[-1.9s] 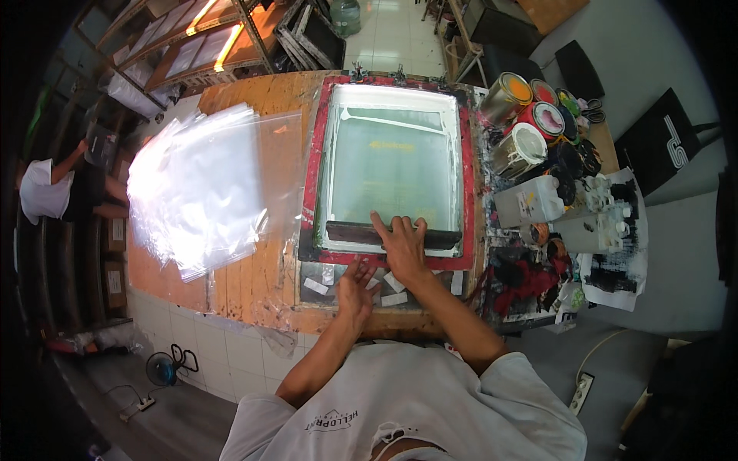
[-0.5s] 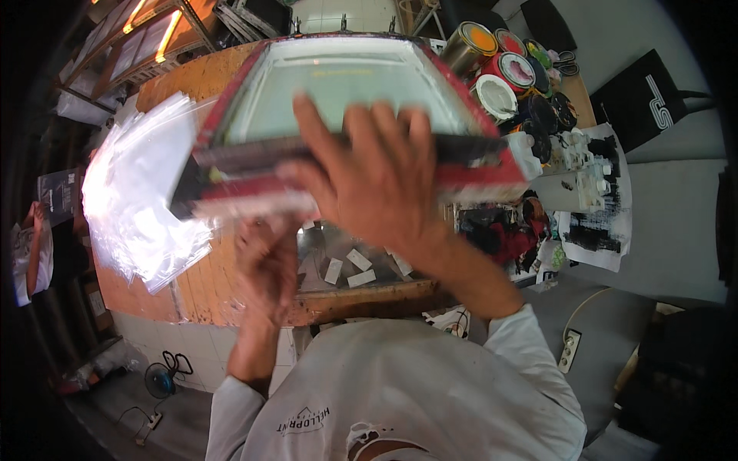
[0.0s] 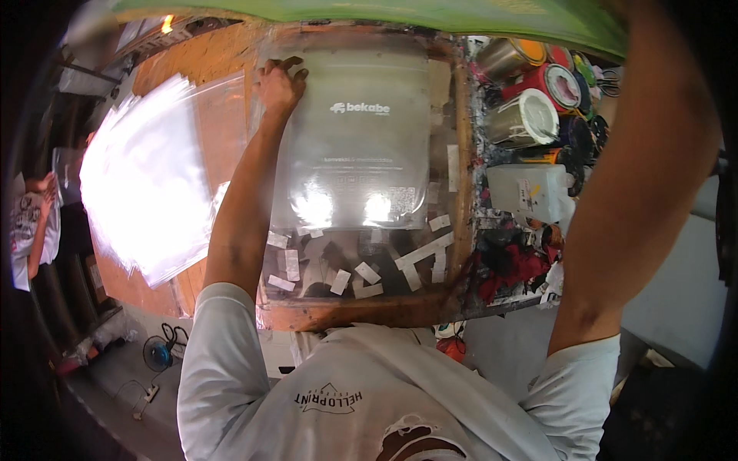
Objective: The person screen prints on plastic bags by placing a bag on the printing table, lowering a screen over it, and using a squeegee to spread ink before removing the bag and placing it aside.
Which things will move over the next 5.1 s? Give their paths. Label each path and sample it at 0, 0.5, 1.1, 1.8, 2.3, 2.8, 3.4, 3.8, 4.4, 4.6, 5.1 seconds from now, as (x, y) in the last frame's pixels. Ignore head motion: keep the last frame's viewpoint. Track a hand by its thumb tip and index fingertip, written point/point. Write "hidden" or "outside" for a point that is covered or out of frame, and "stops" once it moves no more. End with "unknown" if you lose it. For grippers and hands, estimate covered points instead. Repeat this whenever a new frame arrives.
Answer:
red-framed printing screen: (385, 78) (402, 2) outside outside outside (367, 14) (360, 139) stops
dark squeegee: hidden hidden outside hidden hidden outside (370, 146) (358, 53) (362, 227) (360, 221) (364, 86)
clear plastic bag: (355, 144) (342, 149) (57, 198) stops
clear plastic bag: (208, 150) (208, 150) (208, 150) (343, 134) (344, 144) (342, 143) hidden hidden hidden hidden hidden
left hand: (304, 69)/(298, 60) (270, 65)/(270, 63) (112, 235)/(99, 240) (385, 183)/(385, 153) (376, 214)/(371, 187) (377, 216)/(375, 190) (314, 263)/(324, 257) (322, 266)/(326, 261) (321, 255)/(328, 243) (318, 250)/(325, 237) (317, 258)/(322, 246)

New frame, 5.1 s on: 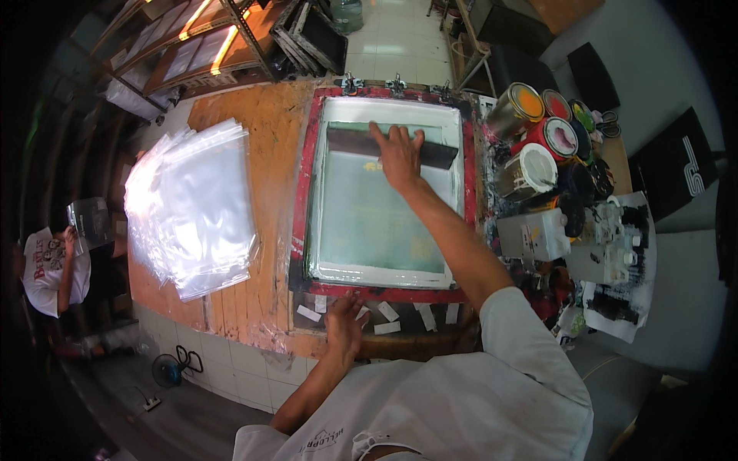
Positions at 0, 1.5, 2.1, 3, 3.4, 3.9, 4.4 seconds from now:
red-framed printing screen: (387, 194) (346, 56) (378, 72) (383, 85) (384, 88) (363, 87) (402, 81)
dark squeegee: (392, 149) hidden outside outside outside hidden hidden
clear plastic bag: hidden (385, 196) (264, 199) (97, 209) stops
clear plastic bag: hidden hidden hidden hidden (255, 213) (325, 195) (375, 192)
left hand: (343, 295)/(348, 287) (340, 134)/(338, 132) (187, 209)/(184, 209) (238, 338)/(215, 326) (285, 253)/(273, 233) (358, 229)/(337, 198) (411, 235)/(401, 205)
right hand: (385, 151)/(373, 125) outside/(401, 10) outside outside outside outside/(406, 17) outside/(398, 34)

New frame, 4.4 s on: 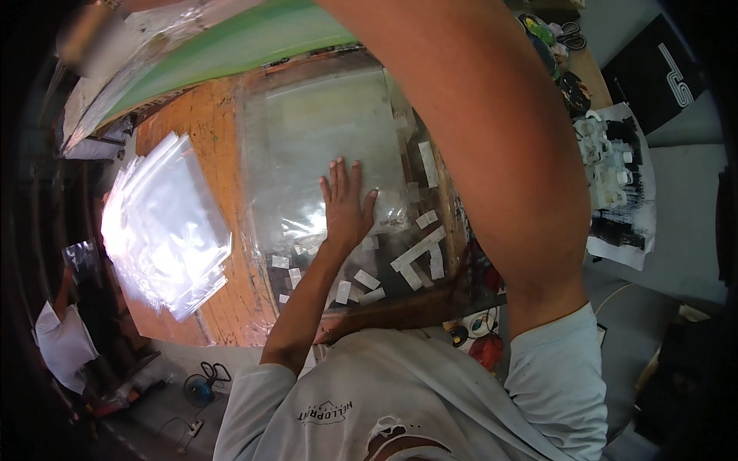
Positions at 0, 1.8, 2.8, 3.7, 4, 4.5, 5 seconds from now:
red-framed printing screen: (254, 40) (336, 155) (319, 157) (198, 37) (212, 48) (240, 58) (232, 56)
dark squeegee: hidden (346, 220) (343, 237) outside outside outside outside
clear plastic bag: (325, 159) hidden hidden (332, 160) (279, 163) (93, 325) (93, 325)
clear plastic bag: hidden hidden hidden hidden hidden (173, 230) (194, 221)
left hand: (374, 194)/(356, 165) (317, 262)/(326, 255) (304, 278)/(305, 270) (277, 110)/(278, 106) (186, 193)/(186, 190) (172, 254)/(155, 255) (234, 223)/(235, 212)
right hand: outside (346, 222)/(317, 203) (337, 247)/(305, 216) outside outside outside outside

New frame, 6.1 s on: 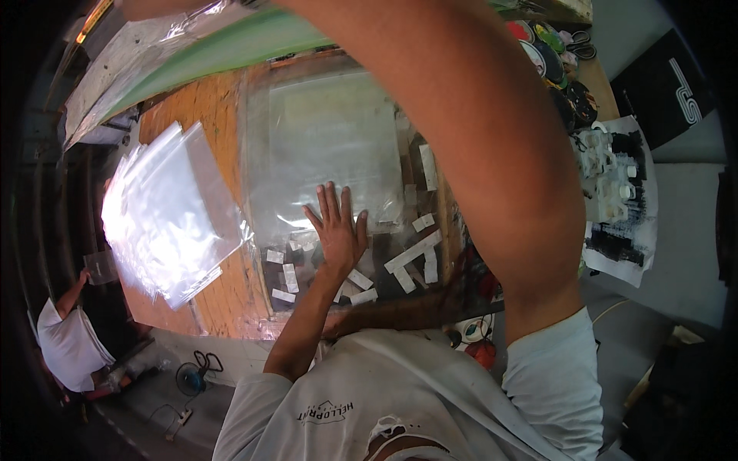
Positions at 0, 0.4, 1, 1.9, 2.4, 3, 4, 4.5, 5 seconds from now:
red-framed printing screen: (254, 40) (259, 66) (264, 68) (332, 152) (334, 155) (338, 153) (291, 162) (205, 90) (225, 44)
dark squeegee: hidden hidden (218, 16) (323, 76) (346, 241) (338, 171) (322, 224) (193, 30) outside
clear plastic bag: (323, 159) (322, 168) (313, 172) hidden hidden hidden hidden (327, 173) (275, 174)
left hand: (365, 212)/(346, 186) (366, 227)/(352, 201) (363, 227)/(351, 199) (316, 276)/(323, 270) (316, 268)/(324, 257) (315, 267)/(324, 257) (286, 276)/(283, 260) (283, 103)/(271, 95) (222, 136)/(225, 132)
right hand: outside outside (155, 33)/(209, 12) (328, 82)/(301, 65) (347, 243)/(316, 219) (338, 173)/(311, 153) (305, 240)/(282, 197) (165, 29)/outside outside

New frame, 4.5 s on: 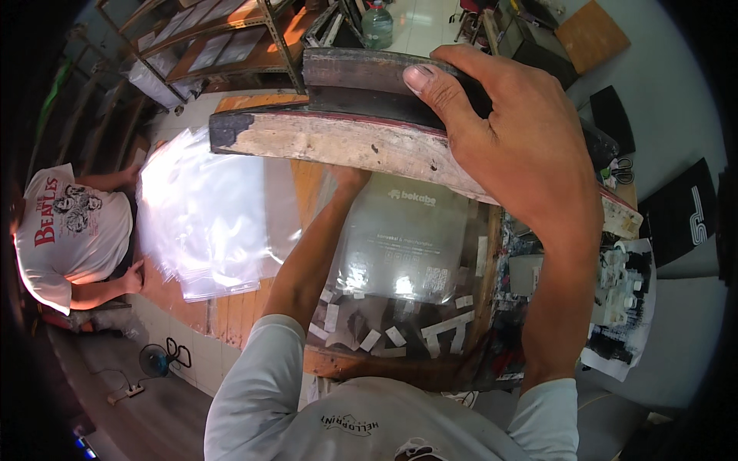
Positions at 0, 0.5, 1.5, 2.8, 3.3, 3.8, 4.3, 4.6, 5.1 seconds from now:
red-framed printing screen: (409, 150) (426, 113) (442, 132) (448, 141) (460, 152) (461, 154) (461, 157) (466, 153) (409, 227)
dark squeegee: (421, 90) (409, 36) (403, 68) (412, 62) hidden hidden hidden (396, 75) (403, 283)
clear plastic bag: (401, 236) (378, 226) (108, 209) stops
clear plastic bag: (254, 219) (254, 219) (356, 215) (400, 268) (437, 255) (444, 253) (438, 259) (446, 291) hidden
left hand: (367, 153)/(357, 140) (310, 163)/(311, 159) (401, 248)/(396, 219) (231, 219)/(216, 210) (411, 275)/(406, 250) (406, 294)/(403, 269) (406, 295)/(403, 269) (409, 294)/(402, 264) (352, 307)/(362, 304)
right hand: (417, 77)/(449, 72) (428, 42)/(458, 38) (428, 47)/(460, 69) (435, 42)/(465, 66) (436, 38)/(464, 85) (450, 54)/(465, 89) (452, 65)/(458, 91) (418, 76)/(444, 93) (398, 288)/(388, 257)

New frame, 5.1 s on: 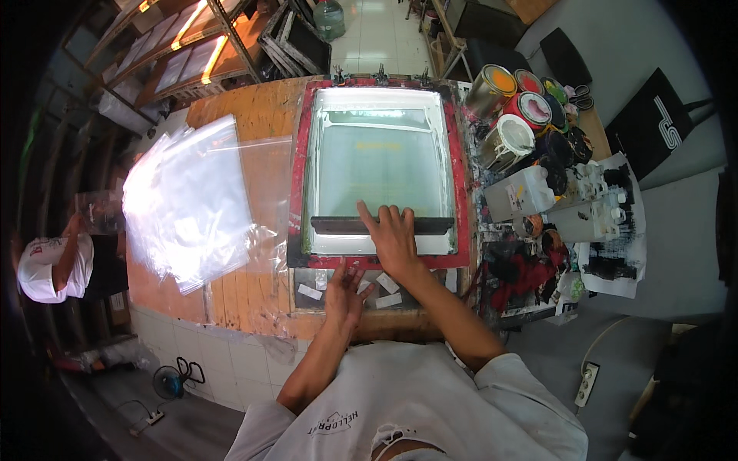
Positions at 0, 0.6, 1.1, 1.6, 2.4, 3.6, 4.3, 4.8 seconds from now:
red-framed printing screen: (378, 173) (379, 171) (378, 173) (376, 147) (351, 26) (388, 51) (396, 59) (395, 61)
dark squeegee: (383, 226) (381, 192) (382, 135) (389, 214) outside (348, 11) (361, 12) (371, 13)
clear plastic bag: hidden hidden hidden hidden (359, 109) (194, 87) (194, 87) hidden
clear plastic bag: (244, 207) (244, 207) (244, 207) (244, 207) (244, 207) (361, 177) (369, 178) (365, 173)
left hand: (339, 259)/(349, 259) (345, 265)/(350, 265) (344, 271)/(348, 274) (331, 252)/(332, 240) (337, 120)/(336, 115) (403, 201)/(398, 174) (394, 239)/(382, 211) (396, 238)/(387, 210)
right hand: (379, 233)/(363, 202) (378, 195)/(359, 171) (375, 145)/(362, 115) (363, 227)/(359, 180) outside/(400, 6) outside/(383, 20) outside/(390, 17) outside/(383, 14)

